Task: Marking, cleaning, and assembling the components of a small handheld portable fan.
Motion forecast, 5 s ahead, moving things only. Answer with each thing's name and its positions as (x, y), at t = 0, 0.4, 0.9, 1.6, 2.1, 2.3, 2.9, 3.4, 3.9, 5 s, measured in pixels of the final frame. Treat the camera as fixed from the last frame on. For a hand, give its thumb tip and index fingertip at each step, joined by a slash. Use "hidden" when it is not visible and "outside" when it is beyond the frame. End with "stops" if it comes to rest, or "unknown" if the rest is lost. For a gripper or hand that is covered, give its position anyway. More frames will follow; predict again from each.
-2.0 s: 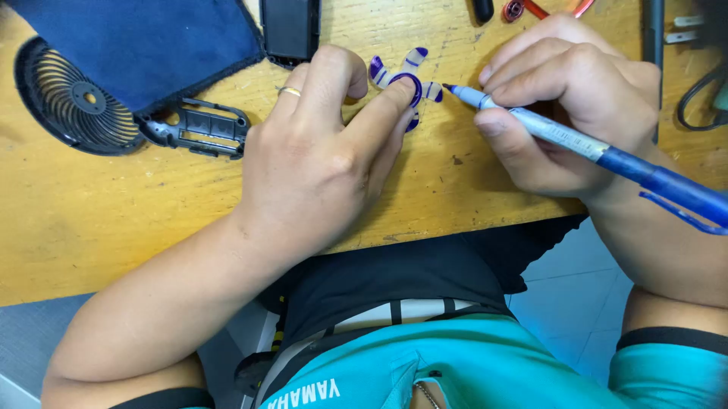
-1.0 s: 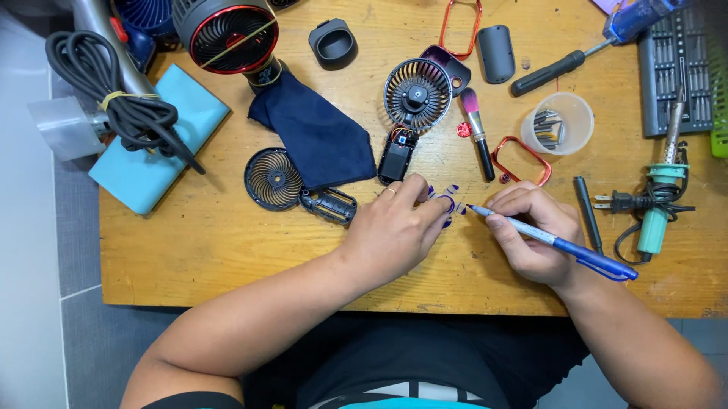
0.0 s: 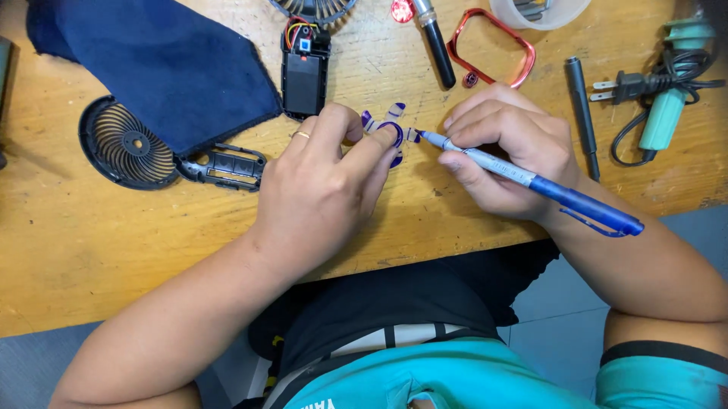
blue marker cap with clip: (603, 215) (606, 215) (605, 218) (604, 215) (615, 201) (610, 201) (602, 203) stops

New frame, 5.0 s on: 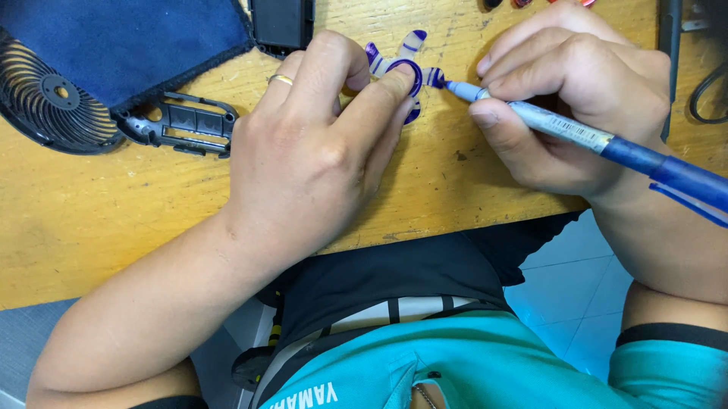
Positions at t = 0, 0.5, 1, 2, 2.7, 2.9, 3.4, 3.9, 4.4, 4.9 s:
blue marker pen: (585, 135) (581, 137) (582, 137) (578, 136) (576, 138) (579, 141) (589, 137) (582, 133) (599, 126) (632, 118)
blue marker cap with clip: (695, 185) (695, 186) (701, 191) (704, 190) (700, 192) (704, 193) (713, 185) (702, 182) (712, 171) outside
left hand: (398, 89)/(398, 69) (394, 95)/(398, 72) (395, 95)/(395, 76) (395, 97)/(392, 81) (397, 100)/(397, 75) (398, 98)/(397, 76) (397, 99)/(398, 77) (401, 94)/(399, 71) (400, 94)/(401, 72) (400, 123)/(412, 79)
right hand: (464, 100)/(501, 99) (466, 98)/(499, 101) (467, 97)/(498, 100) (466, 101)/(493, 100) (460, 109)/(487, 102) (464, 110)/(491, 105) (472, 104)/(501, 100) (463, 103)/(495, 95) (481, 90)/(508, 86) (503, 81)/(535, 68)

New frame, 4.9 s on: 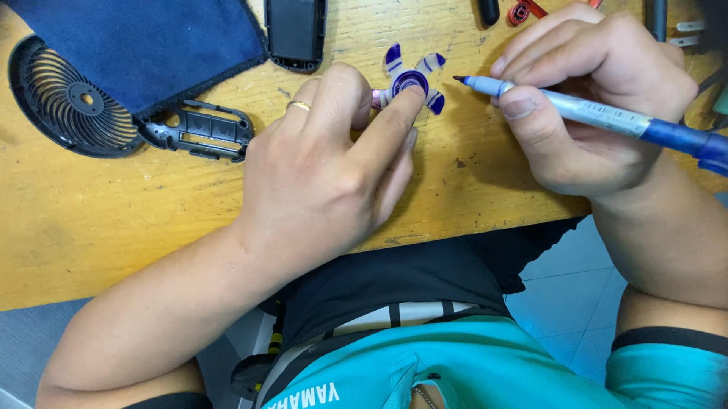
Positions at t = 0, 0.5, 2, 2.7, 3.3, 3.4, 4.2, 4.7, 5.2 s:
blue marker pen: (620, 120) (603, 126) (589, 133) (589, 137) (601, 127) (598, 126) (594, 134) (601, 131) (597, 135)
blue marker cap with clip: (714, 152) (705, 165) (689, 178) (686, 180) (693, 157) (691, 161) (686, 173) (697, 159) (695, 170)
left hand: (401, 126)/(413, 86) (408, 123)/(415, 89) (405, 119)/(414, 90) (408, 116)/(415, 85) stops
right hand: (499, 87)/(529, 75) (492, 94)/(517, 83) (475, 99)/(504, 89) (472, 99)/(506, 97) (482, 96)/(511, 89) (481, 99)/(510, 86) (476, 101)/(509, 91) (477, 102)/(509, 101) (478, 100)/(514, 104)

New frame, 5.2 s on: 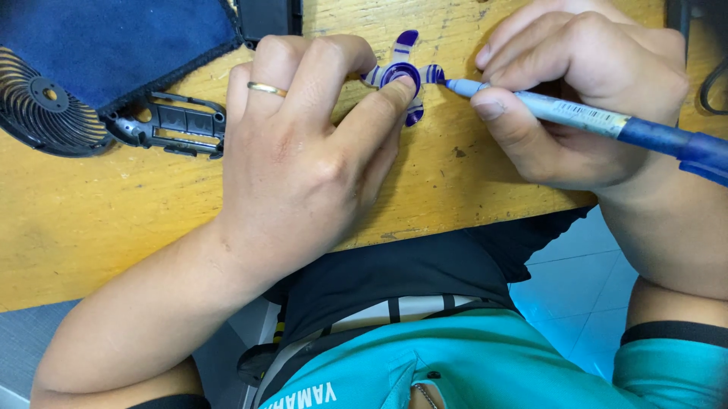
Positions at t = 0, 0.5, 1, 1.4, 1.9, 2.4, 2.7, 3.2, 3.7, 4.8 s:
blue marker pen: (598, 120) (593, 125) (597, 117) (595, 114) (590, 125) (595, 143) (598, 150) (604, 153) (604, 150) (667, 129)
blue marker cap with clip: (706, 155) (701, 161) (702, 155) (704, 152) (721, 167) (698, 168) (697, 168) (701, 170) (706, 177) outside
clear fan propeller with purple markings: (402, 81) (403, 83) (400, 82) (398, 82) (398, 92) (404, 113) (406, 117) (405, 122) (402, 116) (415, 92)
left hand: (400, 109)/(401, 81) (401, 105)/(402, 80) (399, 110)/(402, 82) (397, 110)/(397, 82) (396, 116)/(398, 90) (396, 144)/(404, 107) (399, 148)/(408, 113) (396, 145)/(400, 132) (393, 136)/(398, 129) (350, 122)/(391, 65)
right hand: (470, 87)/(508, 91) (466, 94)/(506, 95) (474, 83)/(507, 75) (471, 84)/(504, 71) (463, 97)/(492, 95) (470, 115)/(499, 111) (476, 120)/(499, 119) (478, 108)/(499, 116) (471, 114)/(492, 111) (514, 98)/(544, 81)

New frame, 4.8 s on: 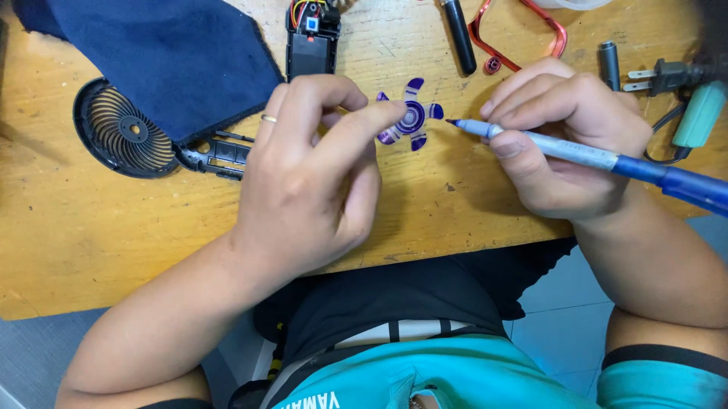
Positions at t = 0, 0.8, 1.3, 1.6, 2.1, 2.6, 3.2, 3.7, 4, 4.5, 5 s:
blue marker pen: (594, 158) (540, 116) (459, 190) (456, 189) (548, 179) (527, 223) (496, 250) (589, 97) (600, 78) stops
blue marker cap with clip: (696, 190) (534, 197) (420, 220) (413, 223) (401, 229) (414, 220) (489, 190) (565, 160) (618, 139) stops
clear fan propeller with purple markings: (409, 116) (409, 116) (409, 116) (409, 116) (409, 116) (409, 116) (409, 116) (409, 116) (409, 116) (436, 130) (470, 83)
black handheld fan body with motor and battery: (312, 34) (312, 34) (312, 34) (312, 34) (312, 34) (312, 34) (312, 34) (342, 33) (347, 37) (365, 58) (383, 96)
left hand: (364, 146)/(396, 106) (360, 127)/(370, 110) (444, 280)/(434, 203) (422, 241)/(447, 246) (444, 277)/(433, 193) (428, 275)/(433, 187) (457, 238)/(452, 174) (365, 100)/(328, 34) (361, 85)/(323, 7) (367, 128)/(329, 48) (397, 171)/(363, 125)
right hand: (491, 134)/(512, 123) (508, 90)/(513, 67) (473, 203)/(453, 170) (467, 209)/(458, 170) (515, 197)/(534, 174) (509, 244)/(501, 224) (457, 265)/(459, 253) (569, 102)/(615, 119) (451, 172)/(481, 109) (440, 146)/(439, 93) (476, 84)/(501, 16)

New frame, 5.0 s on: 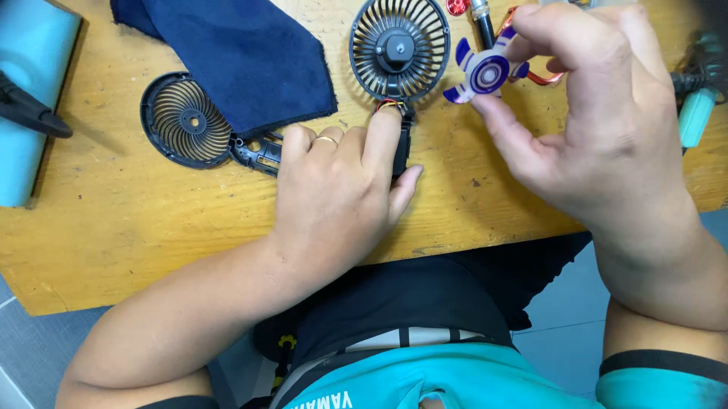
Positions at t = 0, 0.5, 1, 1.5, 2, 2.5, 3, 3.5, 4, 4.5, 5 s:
clear fan propeller with purple markings: (488, 74) (415, 48) (409, 44) (395, 50) (390, 55) (388, 53) (406, 53) (406, 53) (412, 57) (419, 55) (394, 47)
left hand: (413, 159)/(385, 112) (418, 170)/(382, 152) (416, 170)/(385, 165) (414, 171)/(389, 147) (411, 167)/(391, 139) (411, 168)/(386, 145) (411, 165)/(395, 115) (413, 169)/(397, 110) (406, 164)/(382, 148) (421, 163)/(384, 154) (426, 166)/(384, 163)
right hand: (490, 78)/(522, 11) (419, 75)/outside (412, 72)/outside (400, 76)/(402, 41) (398, 78)/(392, 47) (395, 75)/(391, 46) (494, 20)/outside (502, 23)/outside (484, 55)/outside (493, 36)/outside (466, 40)/outside

